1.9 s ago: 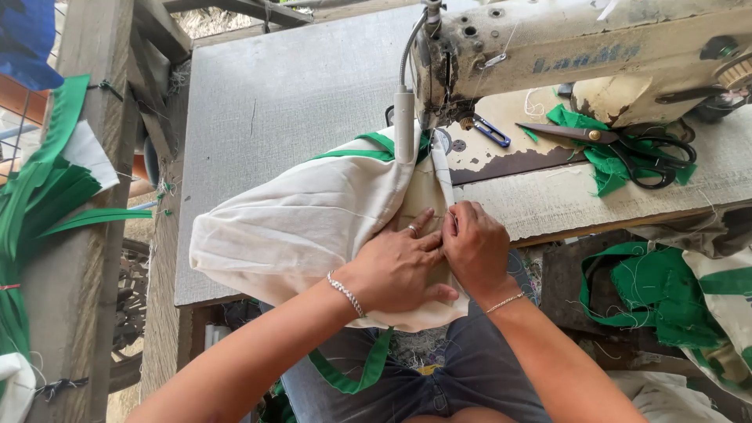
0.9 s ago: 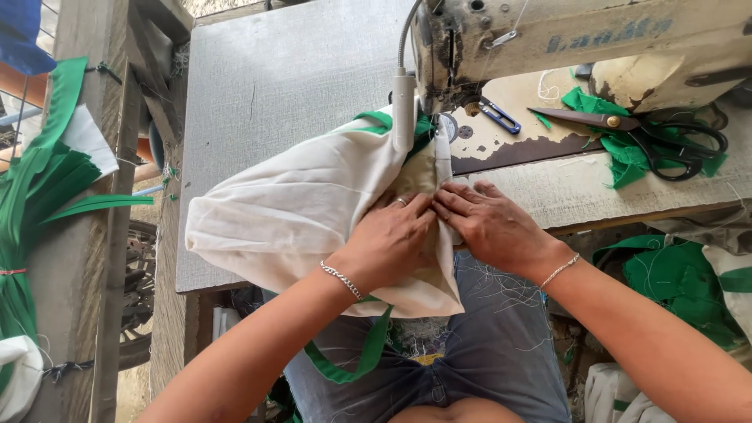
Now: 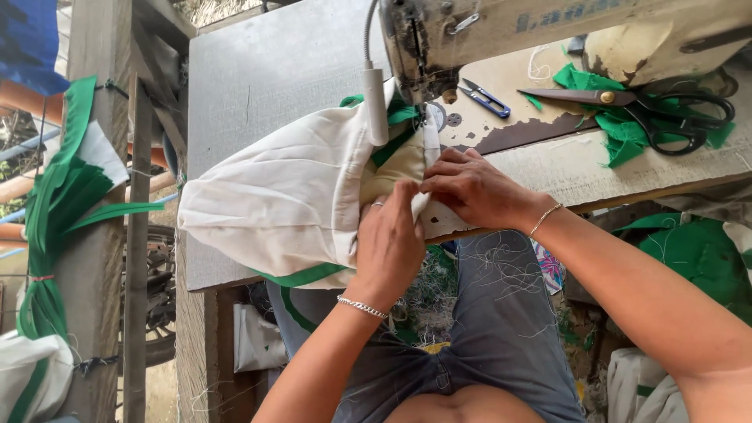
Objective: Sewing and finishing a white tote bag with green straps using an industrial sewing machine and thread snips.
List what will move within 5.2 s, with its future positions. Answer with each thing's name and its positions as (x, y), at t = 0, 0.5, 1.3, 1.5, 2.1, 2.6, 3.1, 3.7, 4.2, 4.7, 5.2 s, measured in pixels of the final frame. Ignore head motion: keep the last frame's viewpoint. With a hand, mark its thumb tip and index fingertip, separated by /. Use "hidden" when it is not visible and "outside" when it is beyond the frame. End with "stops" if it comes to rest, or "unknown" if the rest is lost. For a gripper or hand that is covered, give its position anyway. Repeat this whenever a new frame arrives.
white tote bag with green straps: (315, 200) (319, 199) (316, 204) (318, 202) (318, 195) (325, 198) (327, 196) (335, 196) (331, 185) (318, 188) (311, 179)
left hand: (415, 218)/(416, 192) (430, 231)/(426, 215) (419, 195)/(432, 150) (425, 197)/(438, 151) (421, 194)/(436, 156) (418, 194)/(437, 164) (424, 190)/(438, 154) (424, 191)/(436, 166) (420, 188)/(427, 168) (414, 205)/(419, 180) (415, 208)/(425, 173)
right hand: (428, 194)/(422, 193) (425, 204)/(425, 202) (438, 209)/(433, 194) (437, 208)/(434, 194) (435, 210)/(430, 201) (439, 214)/(434, 203) (439, 212)/(431, 203) (447, 204)/(429, 194) (436, 183)/(428, 174) (441, 189)/(438, 177) (435, 192)/(431, 183)

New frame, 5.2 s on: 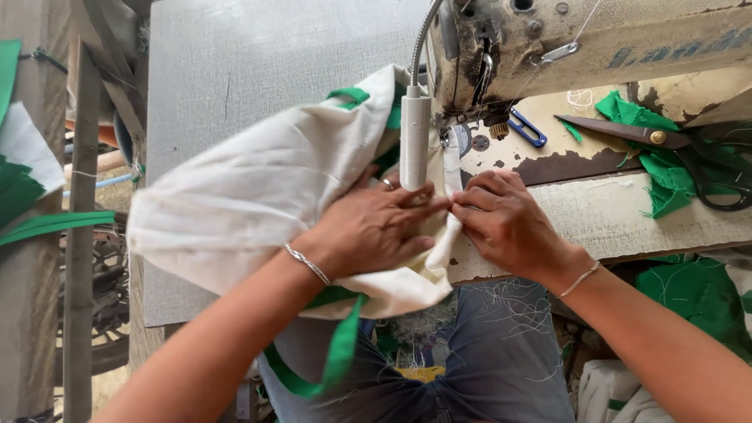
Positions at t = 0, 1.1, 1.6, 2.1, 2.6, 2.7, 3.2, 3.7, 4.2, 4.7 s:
white tote bag with green straps: (308, 200) (319, 149) (315, 141) (330, 163) (291, 237) (317, 232) (336, 258) (293, 232) (312, 263) (345, 281)
left hand: (435, 246)/(446, 202) (433, 194)/(443, 155) (428, 175)/(436, 131) (248, 190)/(226, 184) (354, 380)/(357, 376) (369, 377)/(355, 368) (425, 376)/(414, 379) (313, 354)/(291, 323) (403, 418)/(394, 422) (417, 247)/(416, 205)
right hand: (453, 222)/(450, 212) (452, 184)/(451, 167) (453, 163)/(451, 151) (453, 210)/(456, 183) (411, 315)/(405, 298) (433, 313)/(422, 303) (491, 339)/(515, 371) (377, 332)/(377, 291) (433, 338)/(417, 342) (451, 331)/(459, 305)

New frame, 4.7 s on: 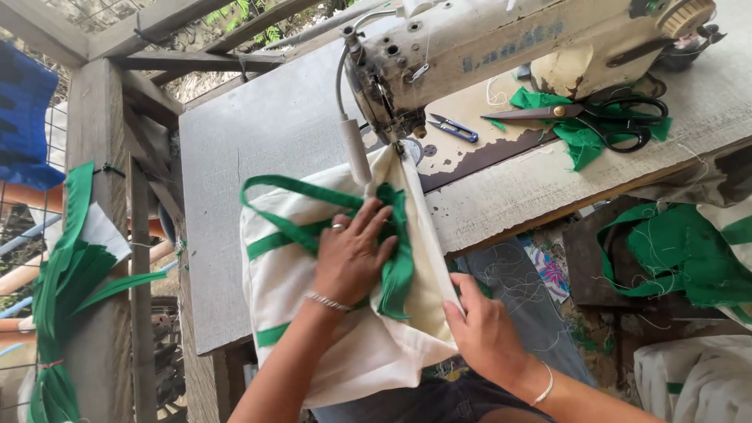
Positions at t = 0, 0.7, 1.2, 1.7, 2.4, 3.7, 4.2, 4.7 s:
white tote bag with green straps: (347, 280) (340, 275) (338, 272) (340, 267) (343, 270) (344, 280) (347, 283) (327, 289)
left hand: (396, 239)/(388, 208) (416, 251)/(423, 225) (413, 254)/(422, 220) (422, 281)/(430, 257) (453, 356)/(424, 337) (440, 361)/(448, 371) (447, 356)/(448, 369) (424, 370)/(425, 390)
right hand: (444, 305)/(447, 283) (442, 289)/(445, 269) (460, 303)/(438, 267) (463, 301)/(455, 297) (447, 316)/(437, 320) (564, 143)/(565, 146) unknown

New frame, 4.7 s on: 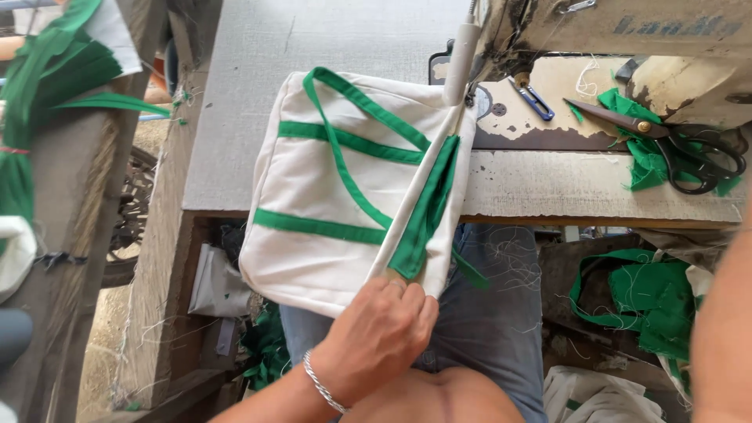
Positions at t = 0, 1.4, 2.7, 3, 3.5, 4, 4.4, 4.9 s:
white tote bag with green straps: (355, 194) (370, 201) (373, 200) (371, 202) (356, 192) stops
left hand: (422, 306)/(415, 325) (488, 338)/(466, 328) (506, 349)/(486, 343) (493, 328)/(481, 339) (427, 303)/(422, 295) (409, 289)/(432, 263) (431, 320)/(439, 303) (439, 331)/(440, 313)

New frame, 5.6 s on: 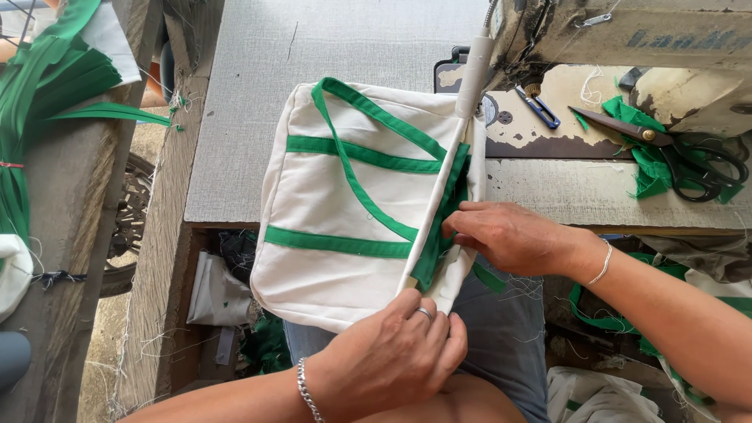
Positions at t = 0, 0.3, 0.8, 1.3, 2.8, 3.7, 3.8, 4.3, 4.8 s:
white tote bag with green straps: (371, 207) (367, 208) (370, 207) (375, 203) (397, 191) (376, 192) (376, 194) (383, 191) (388, 189)
left hand: (445, 337)/(452, 322) (450, 357)/(455, 349) (457, 362)/(469, 358) (447, 360)/(458, 348) (489, 284)/(504, 235) (451, 194)/(464, 157) (454, 194)/(470, 159) (449, 194)/(470, 173) (466, 178)/(479, 158)
right hand: (458, 242)/(454, 239) (439, 244)/(444, 241) (461, 249)/(462, 257) (446, 286)/(451, 298) (485, 279)/(466, 279) (473, 301)/(451, 287) (471, 301)/(453, 289) (468, 300)/(454, 289) (474, 297)/(459, 294)

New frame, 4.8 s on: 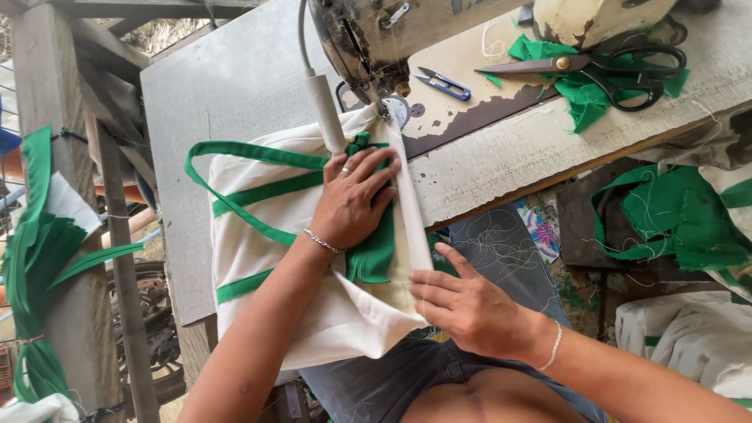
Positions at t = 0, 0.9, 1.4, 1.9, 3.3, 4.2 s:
white tote bag with green straps: (317, 237) (323, 243) (326, 245) (324, 244) (292, 265) (310, 239)
left hand: (394, 190)/(398, 166) (409, 336)/(413, 346) (444, 353)/(438, 361) (410, 254)/(404, 203) (292, 213)/(317, 232) (359, 231)/(371, 196)
right hand: (431, 308)/(420, 308) (416, 311)/(412, 306) (439, 323)/(423, 313) (438, 319)/(425, 313) (403, 260)/(408, 275) (418, 313)/(403, 315)

